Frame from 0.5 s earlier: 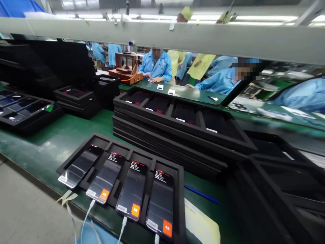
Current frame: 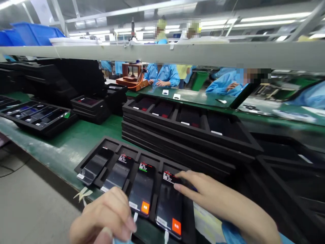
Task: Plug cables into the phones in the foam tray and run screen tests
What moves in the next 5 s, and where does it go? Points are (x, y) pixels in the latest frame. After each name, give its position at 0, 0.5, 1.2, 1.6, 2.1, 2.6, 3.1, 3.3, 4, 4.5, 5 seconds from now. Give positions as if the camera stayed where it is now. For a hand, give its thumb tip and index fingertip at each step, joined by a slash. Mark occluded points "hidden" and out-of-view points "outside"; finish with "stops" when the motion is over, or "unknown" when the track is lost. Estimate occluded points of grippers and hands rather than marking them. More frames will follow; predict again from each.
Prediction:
white charging cable: (166, 238) (166, 238) (166, 238) (165, 240) outside outside outside outside outside stops
white charging cable: (99, 220) (99, 220) (99, 220) (99, 220) (99, 220) (99, 220) (99, 220) (99, 220) (99, 220) (96, 223) (81, 222)
right hand: (172, 179)/(169, 171) (176, 180)/(169, 171) (166, 171)/(167, 172) (165, 171)/(166, 173) (163, 171)/(164, 173) (162, 171)/(162, 173) (162, 172)/(162, 172) (162, 171)/(162, 172) (164, 168)/(164, 170) (148, 165)/(149, 167) (105, 158)/(108, 152)

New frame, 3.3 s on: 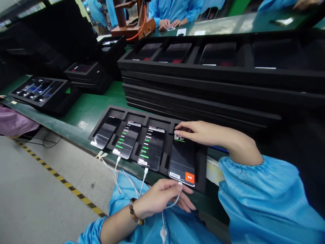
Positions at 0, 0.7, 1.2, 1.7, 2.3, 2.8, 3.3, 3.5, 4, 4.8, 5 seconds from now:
white charging cable: (115, 176) (115, 176) (115, 177) (104, 176) (100, 165) stops
left hand: (186, 184)/(193, 195) (169, 188)/(169, 192) (123, 157)/(125, 163) (98, 155)/(108, 159) (93, 147)/(103, 150) (94, 145)/(101, 155) stops
right hand: (174, 132)/(174, 133) (176, 129)/(176, 132) (156, 128)/(158, 130) (112, 127)/(115, 121) (108, 130)/(113, 118) (107, 132)/(113, 120) (122, 131)/(108, 124) (121, 133)/(106, 127) stops

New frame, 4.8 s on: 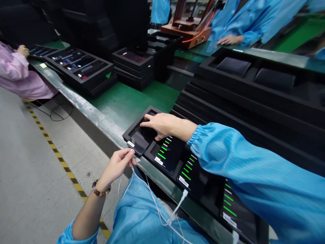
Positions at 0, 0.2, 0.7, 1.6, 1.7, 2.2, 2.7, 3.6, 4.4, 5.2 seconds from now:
white charging cable: (133, 169) (133, 169) (132, 169) (135, 170) (135, 170) (136, 169) (136, 168) (136, 167) (133, 155) (133, 155)
left hand: (137, 150)/(135, 162) (137, 150)/(135, 162) (137, 151)/(135, 161) (138, 151)/(135, 161) (138, 151)/(135, 161) (138, 150)/(134, 160) (138, 151)/(134, 160) (137, 150)/(137, 156) (133, 148)/(128, 144) (136, 152)/(134, 140)
right hand: (157, 139)/(140, 126) (157, 138)/(141, 126) (141, 135)/(141, 117) (152, 123)/(146, 117) (153, 120)/(147, 117) (146, 126)/(146, 118) (147, 126)/(146, 119) (150, 112)/(146, 116) (147, 118)/(146, 118) (148, 124)/(146, 117)

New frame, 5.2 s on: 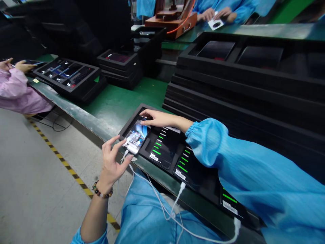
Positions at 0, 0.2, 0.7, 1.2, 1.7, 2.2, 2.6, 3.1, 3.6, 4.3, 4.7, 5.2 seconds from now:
left hand: (130, 153)/(126, 141) (127, 152)/(123, 142) (141, 157)/(137, 141) (131, 153)/(128, 141) (127, 153)/(125, 143) (127, 153)/(126, 144) (127, 153)/(125, 145) (128, 152)/(124, 141) (140, 148)/(133, 132) (139, 148)/(133, 133) (118, 145)/(115, 138) (121, 140)/(121, 141)
right hand: (140, 123)/(138, 117) (140, 125)/(138, 117) (140, 122)/(138, 117) (143, 123)/(138, 117) (142, 124)/(138, 117) (140, 125)/(138, 117) (141, 123)/(138, 117) (142, 118)/(138, 117) (142, 118)/(139, 117) (142, 117)/(139, 118) (151, 112)/(148, 114) unknown

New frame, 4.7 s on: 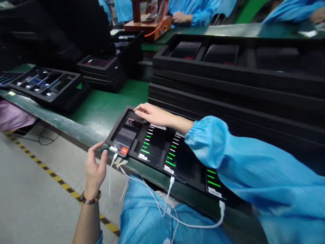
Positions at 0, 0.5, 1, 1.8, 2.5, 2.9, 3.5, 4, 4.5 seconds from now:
white charging cable: (192, 226) (192, 226) (192, 226) (192, 226) (192, 226) (192, 226) (192, 226) (192, 226) (199, 226)
white charging cable: (167, 197) (167, 197) (173, 208) (172, 203) (172, 203) (172, 203) (172, 203) (175, 203) (178, 203)
left hand: (106, 150)/(103, 143) (108, 145)/(109, 146) (192, 187)/(187, 193) (184, 174)/(185, 152) (185, 183)/(179, 151) (166, 158)/(156, 139) (169, 163)/(160, 150) (197, 188)/(186, 195) (194, 185)/(172, 197)

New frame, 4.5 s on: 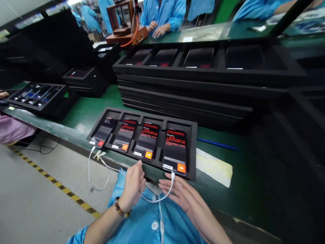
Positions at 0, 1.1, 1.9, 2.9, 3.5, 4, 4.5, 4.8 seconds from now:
white charging cable: (164, 198) (168, 194) (159, 199) (106, 170) stops
white charging cable: (140, 178) (149, 207) (145, 228) (104, 179) (96, 176) stops
white charging cable: (93, 187) (93, 187) (93, 187) (93, 187) (86, 163) (88, 167) stops
left hand: (145, 159)/(137, 174) (150, 187)/(164, 190) (150, 195)/(161, 200) (93, 171)/(94, 177) (95, 147)/(100, 152) (93, 141)/(92, 145) (104, 141)/(102, 135) (104, 142)/(103, 137)
right hand: (177, 181)/(165, 176) (170, 173)/(170, 186) (151, 187)/(152, 187) (126, 183)/(123, 186) (124, 177)/(121, 181) (116, 174)/(114, 175) (116, 169)/(115, 172) (116, 169)/(115, 172)

